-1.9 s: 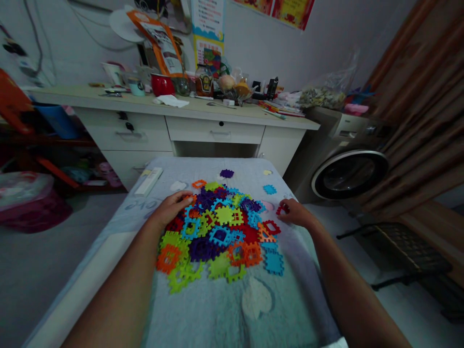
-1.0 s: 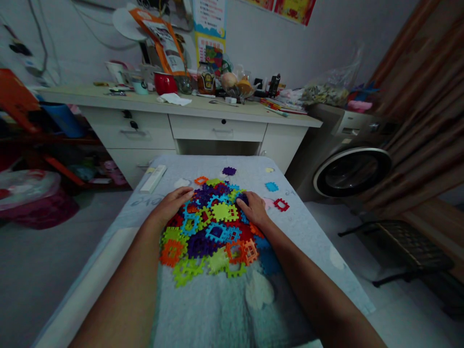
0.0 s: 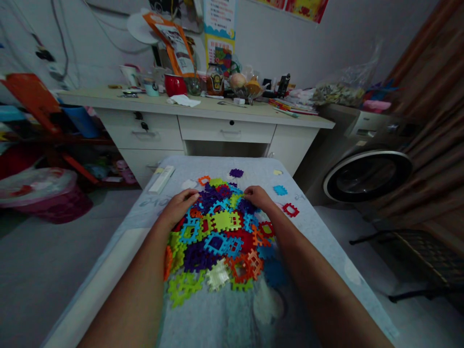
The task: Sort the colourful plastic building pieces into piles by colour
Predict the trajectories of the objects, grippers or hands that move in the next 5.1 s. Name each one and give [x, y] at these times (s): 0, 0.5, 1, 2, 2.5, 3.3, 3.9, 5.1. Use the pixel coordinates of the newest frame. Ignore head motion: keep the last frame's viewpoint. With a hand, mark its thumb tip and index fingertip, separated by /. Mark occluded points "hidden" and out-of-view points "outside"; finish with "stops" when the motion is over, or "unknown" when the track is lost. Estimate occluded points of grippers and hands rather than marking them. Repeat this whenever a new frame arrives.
lime green frame piece: [242, 195] [260, 180] [266, 170] stops
light blue window piece: hidden hidden hidden [241, 189] [252, 180] [284, 188] stops
light blue frame piece: hidden hidden hidden hidden hidden hidden [253, 201] [279, 181]
right hand: [245, 198]/[244, 197] [264, 179]/[267, 178] [266, 170]/[270, 170] [244, 193]/[238, 190] [259, 181]/[260, 178] [293, 185]/[292, 185] [260, 205]/[257, 204] [286, 182]/[285, 181]

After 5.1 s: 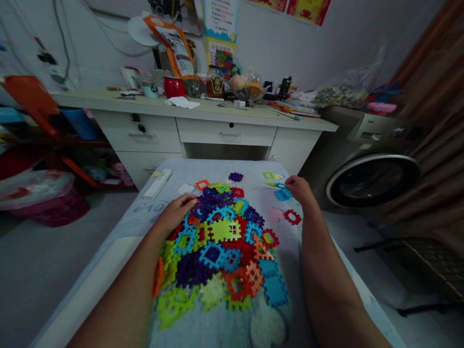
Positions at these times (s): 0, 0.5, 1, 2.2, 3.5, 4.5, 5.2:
light blue frame piece: [280, 186] [254, 197] hidden hidden hidden hidden hidden
dark red window piece: [237, 192] [237, 192] [236, 194] [276, 189] [283, 196] [291, 211] [296, 215]
left hand: [197, 201]/[198, 199] [192, 196]/[193, 194] [219, 204]/[217, 203] [184, 200]/[177, 200] [194, 199]/[195, 199] [198, 247]/[192, 207] [200, 281]/[192, 228]
right hand: [288, 187]/[286, 186] [259, 192]/[257, 191] [237, 198]/[235, 197] [277, 191]/[272, 191] [286, 194]/[286, 191] [284, 215]/[283, 210] [264, 219]/[265, 215]

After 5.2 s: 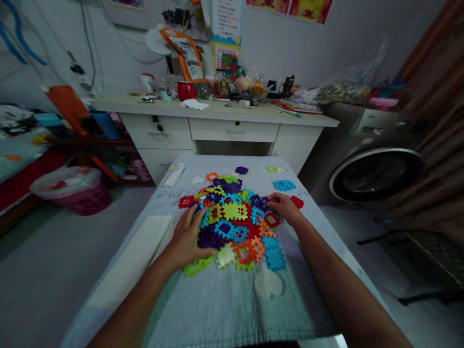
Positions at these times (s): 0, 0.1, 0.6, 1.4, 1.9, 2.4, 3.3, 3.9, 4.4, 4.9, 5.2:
purple window piece: [264, 202] [262, 198] [252, 171] [242, 168] stops
orange frame piece: [212, 177] [212, 177] [212, 177] [212, 177] [210, 177] [206, 188] stops
purple frame piece: hidden hidden hidden hidden hidden hidden [239, 178] [239, 171] [235, 170] stops
left hand: [214, 250]/[206, 208] [216, 243]/[208, 205] [197, 191]/[199, 192] [202, 195]/[202, 193] [201, 195]/[199, 190] [194, 189]/[197, 185] [204, 195]/[206, 191] stops
right hand: [266, 204]/[267, 201] [268, 198]/[270, 196] [256, 174]/[258, 174] [243, 168]/[242, 165] [211, 184]/[213, 183] [210, 188]/[209, 189] [243, 184]/[238, 179] [241, 173]/[245, 171] [239, 173]/[240, 167] [243, 189]/[237, 185] [242, 189]/[237, 185]

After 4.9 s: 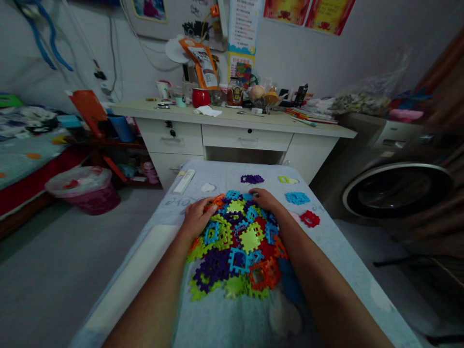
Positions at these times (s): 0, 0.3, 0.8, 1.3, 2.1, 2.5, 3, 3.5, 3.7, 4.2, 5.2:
light blue toothed piece: [248, 197] [249, 197] [285, 191] [290, 195] [298, 197] [298, 197] [298, 197] [298, 197] [298, 197] [298, 197] hidden
purple square frame piece: hidden hidden hidden hidden [274, 214] [277, 214] [273, 197] [261, 176] stops
lime green toothed piece: hidden hidden hidden hidden hidden hidden [265, 211] [265, 211] [265, 211] [265, 211] [274, 198]
right hand: [253, 200]/[248, 195] [253, 200]/[248, 196] [291, 193]/[288, 190] [297, 199]/[290, 195] [273, 219]/[270, 209] [277, 216]/[275, 212] [277, 197]/[281, 199] [265, 175]/[270, 176] [262, 176]/[266, 176] [268, 188]/[269, 185] [277, 196]/[276, 194]

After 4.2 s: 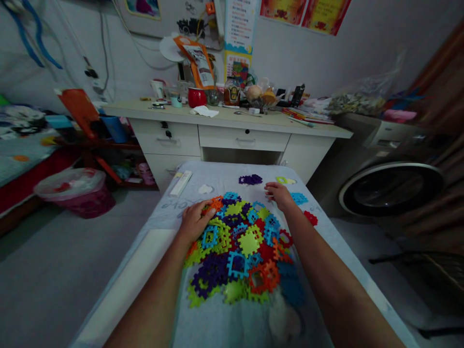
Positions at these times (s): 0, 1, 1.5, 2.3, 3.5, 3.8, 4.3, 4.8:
lime green toothed piece: [264, 214] [272, 200] [277, 192] [285, 180] stops
light blue square piece: hidden hidden hidden hidden [286, 195] [292, 197] [304, 193] [291, 193]
right hand: [266, 189]/[267, 186] [276, 197]/[274, 195] unknown

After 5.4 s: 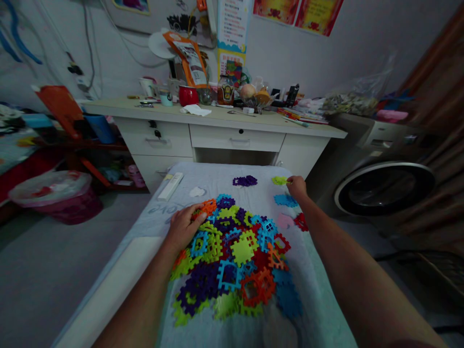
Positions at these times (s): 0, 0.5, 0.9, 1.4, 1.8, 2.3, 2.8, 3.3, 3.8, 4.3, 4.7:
light blue square piece: [287, 200] [287, 200] [294, 199] [297, 200] [297, 200] [297, 200] [297, 200] hidden hidden hidden hidden
light blue toothed piece: hidden hidden hidden [268, 225] [268, 225] [273, 225] [313, 210] [291, 199] stops
right hand: [290, 184]/[287, 181] [284, 179]/[282, 177] [302, 201]/[301, 198] [297, 224]/[302, 216] [276, 225]/[272, 215] [279, 224]/[278, 220] [316, 216]/[318, 215] [294, 203]/[290, 197] [293, 202]/[289, 199] [275, 206]/[272, 203] [264, 219]/[262, 217]

